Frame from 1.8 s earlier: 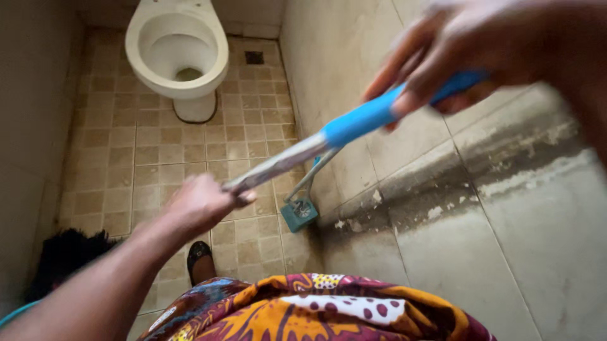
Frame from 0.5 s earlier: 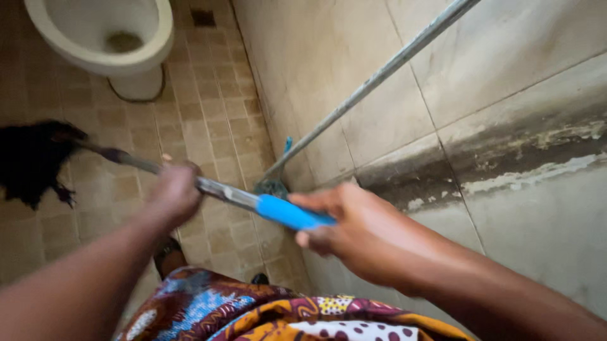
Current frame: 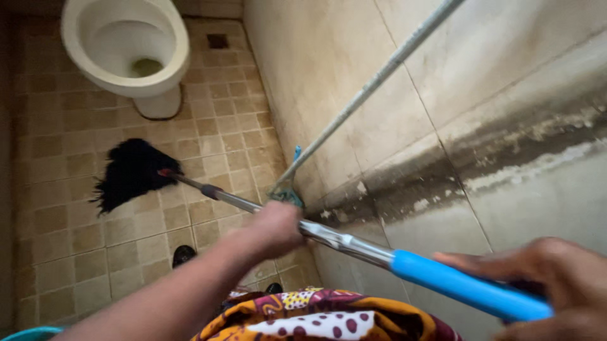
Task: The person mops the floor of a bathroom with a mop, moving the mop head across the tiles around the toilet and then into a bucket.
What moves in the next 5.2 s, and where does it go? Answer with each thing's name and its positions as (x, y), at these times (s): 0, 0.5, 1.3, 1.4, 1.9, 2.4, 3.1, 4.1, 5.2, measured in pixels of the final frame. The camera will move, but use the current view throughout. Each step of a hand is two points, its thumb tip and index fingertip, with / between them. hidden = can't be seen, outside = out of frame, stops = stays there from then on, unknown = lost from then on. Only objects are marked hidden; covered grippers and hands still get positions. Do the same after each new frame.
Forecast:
black string mop with metal pole and blue grip: (311, 230) (173, 180) (293, 200) (305, 206) (373, 191) (255, 199) (272, 253) (263, 246) (370, 258)
left hand: (306, 242)/(292, 233) (179, 196)/(173, 185) (273, 205)/(267, 203) (285, 203)/(277, 200) (349, 197)/(338, 187) (243, 207)/(237, 201) (248, 248)/(246, 242) (247, 243)/(244, 240) (341, 248)/(338, 245)
right hand: (490, 333)/(431, 264) (263, 226)/(246, 195) (460, 223)/(418, 181) (468, 244)/(427, 199) (547, 251)/(505, 199) (386, 226)/(365, 201) (349, 285)/(330, 272) (326, 297)/(292, 276) (434, 336)/(407, 290)

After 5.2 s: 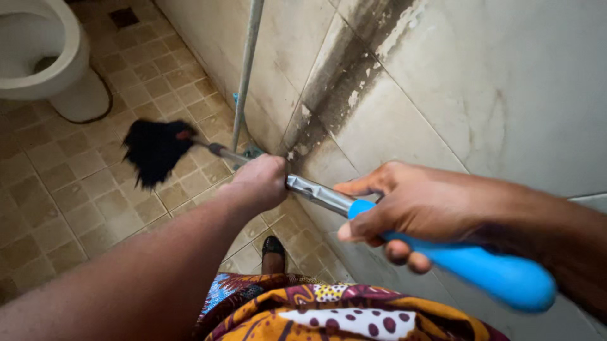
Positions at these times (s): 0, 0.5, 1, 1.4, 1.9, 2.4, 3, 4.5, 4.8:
black string mop with metal pole and blue grip: (299, 186) (241, 220) (159, 241) (238, 189) (302, 198) (164, 239) outside (268, 287) (109, 288)
left hand: (282, 188)/(279, 187) (244, 223)/(233, 221) (165, 241)/(160, 243) (228, 185)/(226, 186) (293, 201)/(284, 197) (175, 241)/(170, 235) (46, 193)/(19, 185) (274, 282)/(251, 279) (118, 282)/(123, 274)
right hand: (349, 239)/(330, 204) (321, 258)/(282, 223) (204, 266)/(176, 240) (304, 225)/(274, 183) (399, 259)/(353, 208) (208, 274)/(183, 261) outside outside/(317, 298) outside/(125, 306)

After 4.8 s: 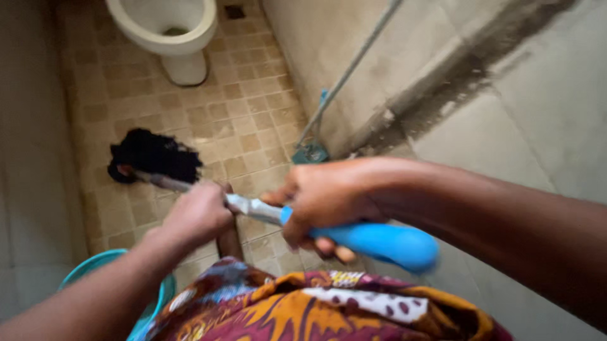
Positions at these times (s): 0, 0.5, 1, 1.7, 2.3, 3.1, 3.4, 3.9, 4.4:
black string mop with metal pole and blue grip: (240, 204) (273, 185) (356, 151) (228, 106) (254, 68) (171, 1) outside (166, 9) (225, 84)
left hand: (229, 209)/(230, 205) (265, 191)/(265, 187) (344, 160)/(339, 156) (226, 123)/(223, 119) (253, 87)/(243, 84) (174, 33)/(179, 29) (151, 17)/(154, 9) (175, 35)/(169, 31) (229, 104)/(212, 103)
right hand: (299, 248)/(263, 216) (318, 218)/(300, 183) (408, 188)/(385, 163) (246, 110)/(234, 108) (301, 46)/(278, 61) outside outside (167, 0)/(159, 4) (267, 82)/(237, 76)

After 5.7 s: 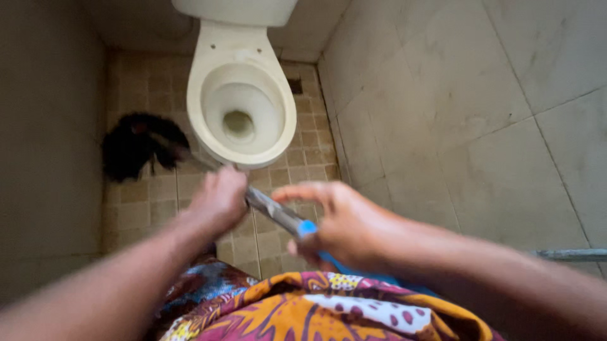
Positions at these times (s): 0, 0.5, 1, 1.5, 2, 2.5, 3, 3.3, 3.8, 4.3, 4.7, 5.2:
black string mop with metal pole and blue grip: (257, 199) (190, 124) (228, 179) (303, 276) outside (370, 289) (347, 204) (367, 279) outside outside outside outside
left hand: (238, 191)/(240, 188) (203, 116)/(197, 112) (219, 175)/(225, 160) (279, 259)/(277, 247) outside (346, 264)/(346, 255) (340, 212)/(338, 181) (346, 282)/(349, 252) outside outside (256, 338)/(240, 328) outside
right hand: (298, 251)/(273, 204) (176, 124)/(180, 128) (228, 225)/(226, 198) outside/(325, 287) outside outside/(400, 324) (351, 232)/(351, 229) outside/(380, 307) outside outside outside outside

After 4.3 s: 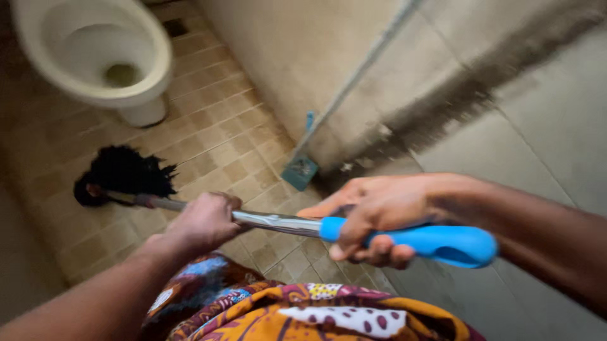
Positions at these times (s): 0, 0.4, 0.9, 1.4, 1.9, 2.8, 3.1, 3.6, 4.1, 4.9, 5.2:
black string mop with metal pole and blue grip: (247, 219) (166, 219) (266, 243) (340, 249) (297, 244) (239, 257) (271, 236) (382, 203) (375, 218) (349, 274) (431, 258)
left hand: (250, 226)/(232, 223) (175, 224)/(159, 224) (270, 246)/(247, 251) (324, 254)/(298, 258) (281, 245)/(265, 239) (229, 259)/(220, 254) (279, 230)/(257, 233) (367, 212)/(357, 200) (368, 228)/(343, 218) (316, 269)/(308, 269) (406, 259)/(388, 255)
right hand: (343, 259)/(296, 227) (249, 260)/(207, 222) (405, 264)/(322, 236) (539, 254)/(435, 237) (386, 271)/(389, 278) (332, 295)/(277, 259) (362, 270)/(316, 234) (466, 260)/(427, 220) (491, 270)/(426, 227) (478, 328)/(403, 284) outside/(504, 279)

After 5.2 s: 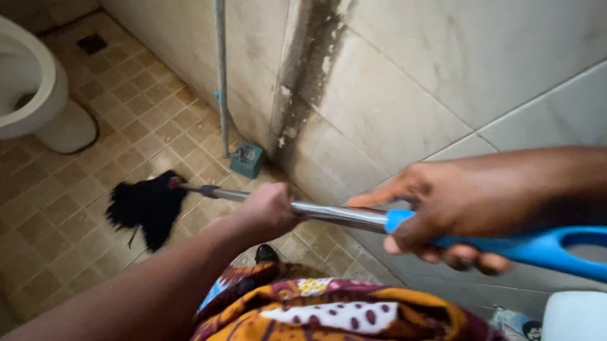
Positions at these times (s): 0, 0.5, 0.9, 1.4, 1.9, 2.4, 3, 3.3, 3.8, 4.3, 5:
black string mop with metal pole and blue grip: (305, 209) (293, 218) (176, 309) (204, 333) (334, 267) (384, 262) (206, 314) (204, 322) (366, 251) (495, 278) (308, 245)
left hand: (305, 216)/(290, 217) (291, 217)/(278, 214) (183, 297)/(182, 293) (201, 321)/(202, 314) (313, 263)/(312, 258) (361, 256)/(355, 249) (207, 299)/(205, 292) (202, 306)/(204, 296) (343, 242)/(339, 241) (460, 276)/(451, 268) (300, 240)/(295, 233)
right hand: (398, 255)/(360, 211) (388, 273)/(332, 219) outside/(201, 315) outside (376, 301)/(367, 291) (448, 324)/(403, 293) outside outside (435, 287)/(403, 261) outside/(546, 297) (338, 286)/(332, 286)

